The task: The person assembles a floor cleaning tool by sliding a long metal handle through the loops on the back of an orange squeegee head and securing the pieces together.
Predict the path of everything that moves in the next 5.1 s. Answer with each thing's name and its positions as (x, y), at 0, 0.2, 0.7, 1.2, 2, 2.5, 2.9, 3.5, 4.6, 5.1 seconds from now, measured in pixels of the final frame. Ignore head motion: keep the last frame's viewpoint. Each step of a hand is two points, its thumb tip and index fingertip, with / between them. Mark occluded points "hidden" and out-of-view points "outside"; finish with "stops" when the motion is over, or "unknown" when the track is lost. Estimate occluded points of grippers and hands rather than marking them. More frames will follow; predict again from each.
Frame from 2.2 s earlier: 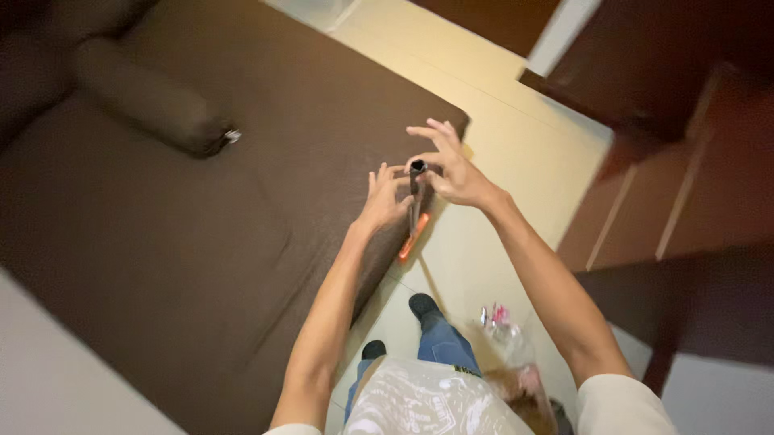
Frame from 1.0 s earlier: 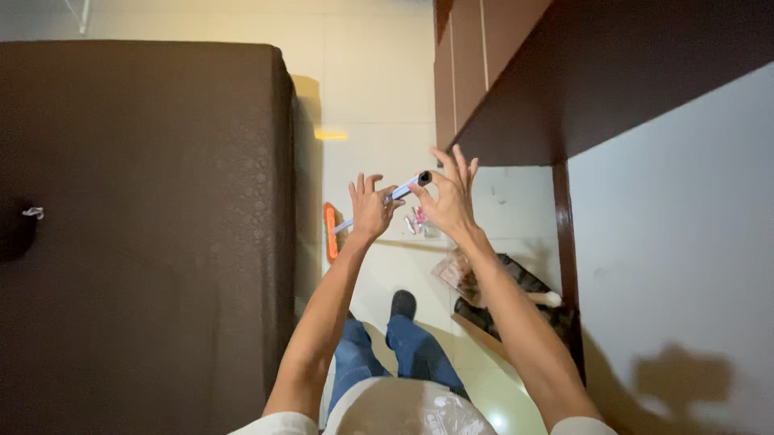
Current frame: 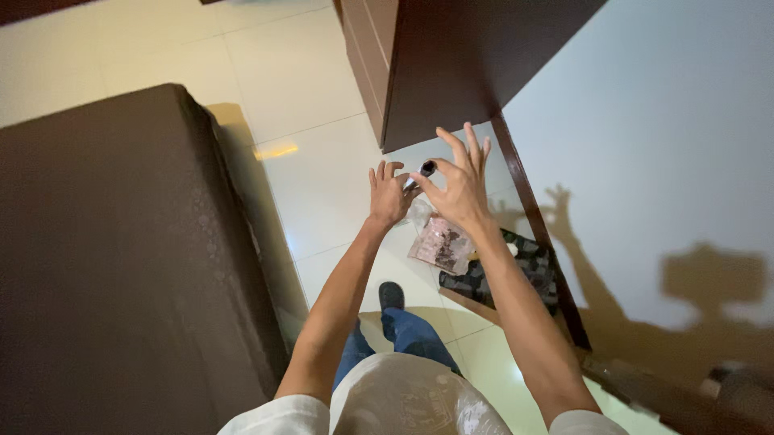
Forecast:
broom with orange head and long metal handle: (411, 184) (407, 192) (395, 192) (469, 153) (512, 115) (476, 135) (461, 145) (473, 126) (376, 168) (328, 186)
left hand: (420, 191)/(412, 178) (414, 203)/(413, 187) (416, 200)/(420, 180) (465, 166)/(478, 153) (499, 133)/(504, 114) (466, 148)/(460, 133) (453, 156)/(447, 142) (461, 135)/(457, 122) (352, 185)/(352, 168) (305, 202)/(300, 189)
right hand: (412, 179)/(429, 167) (405, 196)/(410, 179) (417, 202)/(426, 182) (471, 168)/(483, 153) (501, 124)/(519, 104) (471, 161)/(485, 140) (450, 168)/(457, 146) (469, 151)/(470, 139) (371, 180)/(374, 169) (333, 200)/(331, 182)

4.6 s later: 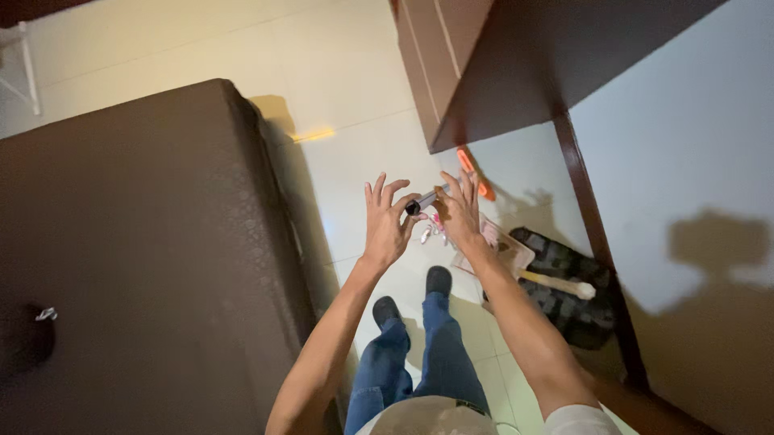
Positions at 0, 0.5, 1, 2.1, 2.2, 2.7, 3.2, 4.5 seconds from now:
broom with orange head and long metal handle: (441, 193) (389, 213) (448, 191) (539, 158) (532, 158) (491, 180) (422, 210) (446, 201)
left hand: (417, 215)/(419, 198) (368, 236)/(363, 221) (433, 212)/(431, 195) (513, 182)/(513, 163) (506, 184)/(504, 167) (463, 206)/(460, 188) (395, 234)/(390, 221) (426, 220)/(428, 204)
right hand: (432, 201)/(435, 189) (389, 222)/(389, 202) (442, 202)/(447, 189) (522, 175)/(525, 163) (518, 176)/(516, 164) (478, 194)/(478, 181) (413, 219)/(415, 205) (441, 208)/(443, 191)

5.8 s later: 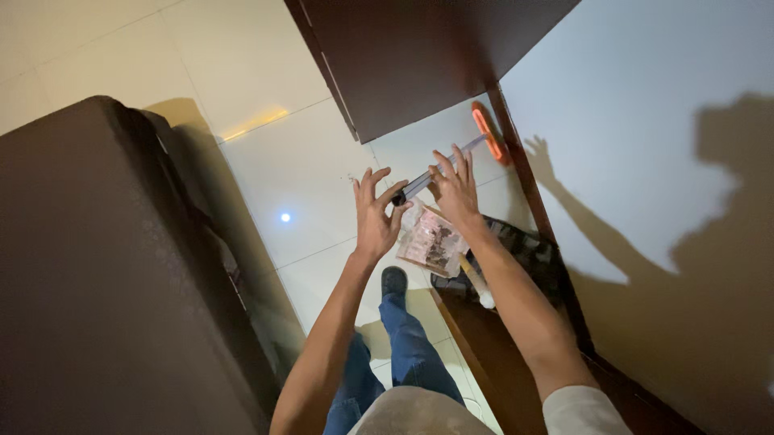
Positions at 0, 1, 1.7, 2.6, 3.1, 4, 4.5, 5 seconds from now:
broom with orange head and long metal handle: (439, 168) (337, 230) (242, 283) (339, 246) (351, 231) (342, 256) (287, 292) (214, 329)
left hand: (409, 204)/(406, 183) (300, 264)/(297, 252) (197, 326)/(190, 313) (303, 289)/(296, 271) (315, 277)/(308, 257) (306, 307)/(297, 296) (247, 344)/(236, 334) (174, 389)/(157, 379)
right hand: (429, 182)/(432, 168) (338, 234)/(339, 217) (257, 275)/(251, 260) (346, 244)/(344, 229) (358, 241)/(352, 224) (348, 263)/(337, 254) (301, 287)/(288, 283) (234, 323)/(218, 318)

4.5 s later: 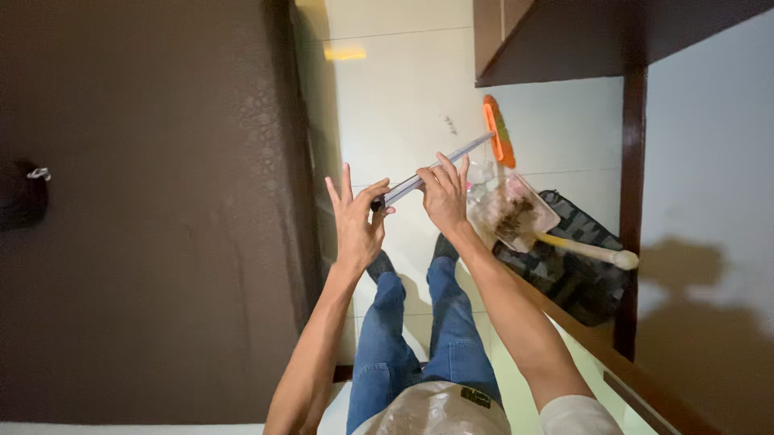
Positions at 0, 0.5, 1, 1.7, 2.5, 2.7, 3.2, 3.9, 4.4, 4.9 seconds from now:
broom with orange head and long metal handle: (432, 173) (355, 182) (388, 169) (507, 132) (436, 149) (396, 158) (311, 182) (394, 153) (437, 134) (430, 134)
left hand: (390, 205)/(387, 189) (313, 220)/(303, 202) (356, 207)/(350, 196) (472, 156)/(478, 140) (386, 181)/(381, 168) (345, 192)/(337, 179) (261, 221)/(248, 211) (355, 200)/(343, 187) (407, 170)/(404, 154) (391, 182)/(381, 164)
right hand: (428, 182)/(419, 172) (355, 193)/(344, 179) (397, 176)/(383, 167) (500, 156)/(490, 134) (423, 165)/(415, 155) (390, 173)/(381, 163) (318, 197)/(308, 183) (397, 171)/(388, 155) (426, 159)/(424, 134) (465, 133)/(451, 140)

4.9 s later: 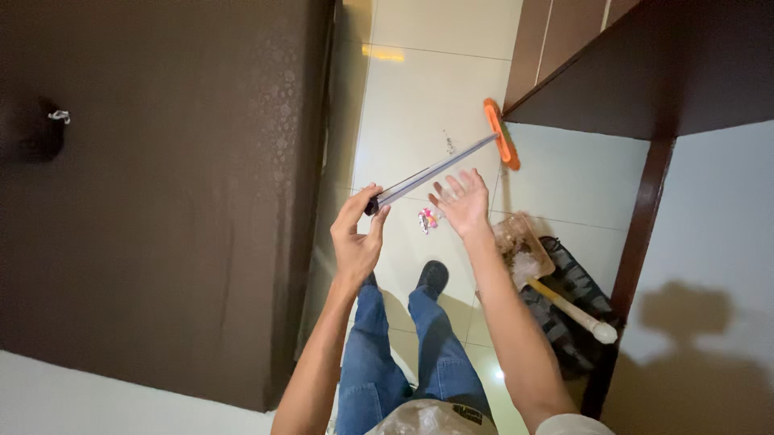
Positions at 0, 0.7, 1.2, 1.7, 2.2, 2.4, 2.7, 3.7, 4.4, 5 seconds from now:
broom with orange head and long metal handle: (433, 172) (425, 186) (427, 196) (457, 198) (470, 193) (470, 192) (464, 192) (457, 190) (433, 191) (331, 195)
left hand: (385, 209)/(379, 190) (365, 236)/(360, 223) (361, 246)/(356, 232) (374, 231)/(384, 217) (393, 227)/(409, 211) (390, 225)/(404, 211) (391, 222)/(399, 208) (381, 211)/(372, 189) (356, 210)/(351, 194) (259, 221)/(251, 202)
right hand: (474, 171)/(460, 173) (428, 184)/(424, 181) (433, 194)/(434, 192) (458, 198)/(462, 192) (452, 202)/(474, 191) (451, 206)/(469, 192) (448, 214)/(473, 187) (433, 209)/(437, 189) (411, 208)/(410, 190) (325, 209)/(323, 189)

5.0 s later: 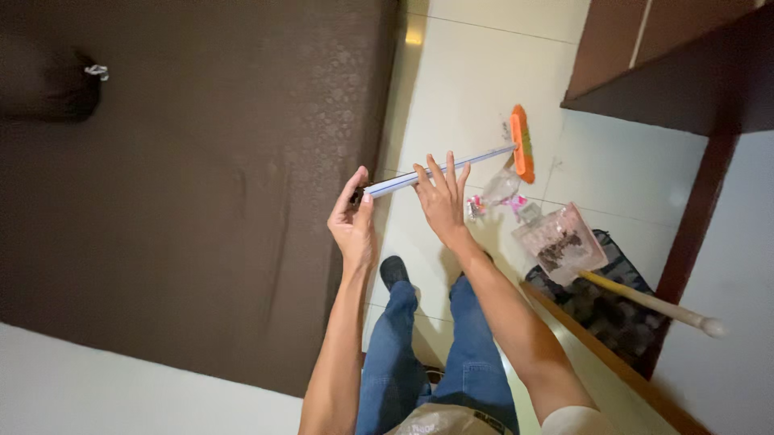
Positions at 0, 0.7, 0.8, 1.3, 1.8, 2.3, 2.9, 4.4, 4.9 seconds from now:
broom with orange head and long metal handle: (438, 170) (435, 178) (457, 178) (559, 172) (559, 171) (487, 176) (378, 194) (588, 199) (531, 196)
left hand: (370, 195)/(360, 173) (351, 205)/(339, 182) (370, 197)/(351, 172) (488, 173)/(472, 148) (493, 173)/(477, 153) (413, 187)/(404, 167) (295, 225)/(287, 207) (533, 204)/(526, 183) (481, 211)/(476, 190)
right hand: (415, 187)/(417, 165) (415, 194)/(411, 176) (435, 190)/(432, 175) (526, 185)/(528, 167) (522, 185)/(527, 166) (460, 189)/(461, 170) (366, 207)/(361, 190) (554, 206)/(559, 190) (506, 201)/(508, 186)

